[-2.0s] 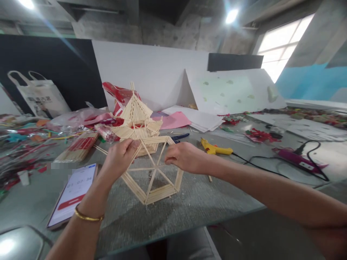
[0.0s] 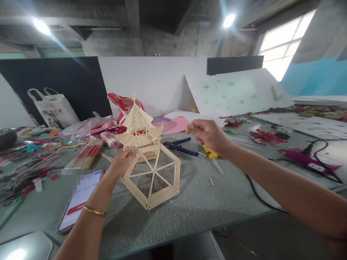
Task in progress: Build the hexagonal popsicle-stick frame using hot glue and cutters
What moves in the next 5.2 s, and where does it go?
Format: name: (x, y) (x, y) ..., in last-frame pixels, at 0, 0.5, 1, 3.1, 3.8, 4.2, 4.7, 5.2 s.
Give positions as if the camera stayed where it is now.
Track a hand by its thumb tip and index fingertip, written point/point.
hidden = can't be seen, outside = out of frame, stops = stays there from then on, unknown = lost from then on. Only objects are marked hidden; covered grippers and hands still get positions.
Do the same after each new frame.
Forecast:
left hand: (139, 151)/(137, 159) (139, 151)/(137, 159) (137, 150)/(134, 158) (126, 143)/(130, 147) (159, 176)/(159, 178) (161, 180)/(162, 183) (160, 182)/(160, 186) (159, 181)/(161, 185)
right hand: (184, 129)/(186, 137) (178, 168)/(184, 165) (277, 82)/(272, 105) (168, 157)/(171, 158) stops

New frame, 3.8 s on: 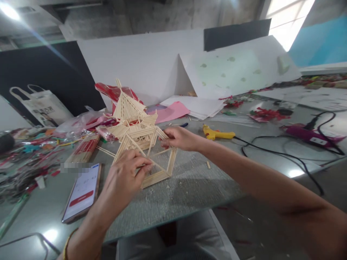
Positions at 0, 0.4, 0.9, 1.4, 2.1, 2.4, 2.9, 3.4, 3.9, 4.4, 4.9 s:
left hand: (151, 165)/(153, 167) (156, 168)/(158, 171) (155, 170)/(156, 173) (154, 170)/(157, 173) (153, 170)/(157, 172) (152, 170)/(158, 172) (152, 170)/(156, 174) (152, 171)/(156, 175) (151, 171)/(156, 174) (151, 171)/(156, 174) (155, 171)/(159, 173)

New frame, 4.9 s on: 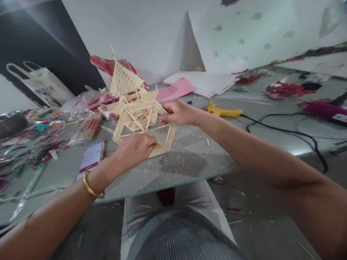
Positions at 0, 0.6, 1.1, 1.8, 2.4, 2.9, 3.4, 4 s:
hexagonal wooden stick frame: (145, 131) (148, 128) (112, 152) (131, 135) (137, 131) stops
short wooden stick: hidden (117, 132) (69, 146) (97, 117) hidden hidden hidden hidden
left hand: (153, 144)/(157, 147) (118, 124)/(118, 127) (73, 145)/(74, 145) (99, 126)/(97, 122) (146, 145)/(148, 147) (147, 144)/(148, 147) (147, 144)/(149, 150) (143, 146)/(148, 151)
right hand: (159, 120)/(162, 120) (148, 120)/(152, 122) (118, 134)/(120, 137) (142, 114)/(148, 119) (150, 114)/(154, 118) stops

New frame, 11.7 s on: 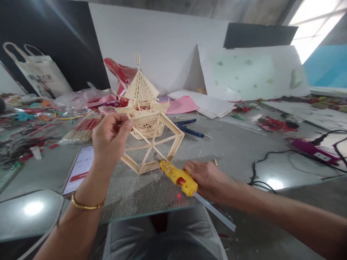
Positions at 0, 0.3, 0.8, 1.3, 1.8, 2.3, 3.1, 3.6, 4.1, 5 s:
yellow hot glue gun: (179, 178) (175, 180) (226, 135) stops
right hand: (188, 181)/(189, 181) (183, 183)/(183, 180) (232, 140)/(227, 139) unknown

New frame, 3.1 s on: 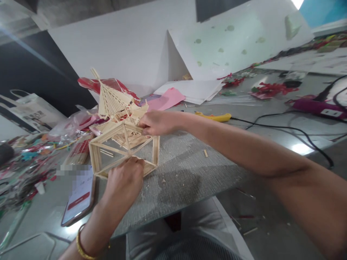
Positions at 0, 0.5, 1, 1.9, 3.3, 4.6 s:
left hand: (139, 167)/(140, 174) (139, 169)/(143, 174) (97, 153)/(104, 149) (93, 154)/(104, 153) stops
right hand: (146, 134)/(151, 135) (147, 134)/(151, 134) (145, 133)/(150, 134) (144, 171)/(144, 171) (146, 157)/(142, 156) (146, 173)/(140, 172)

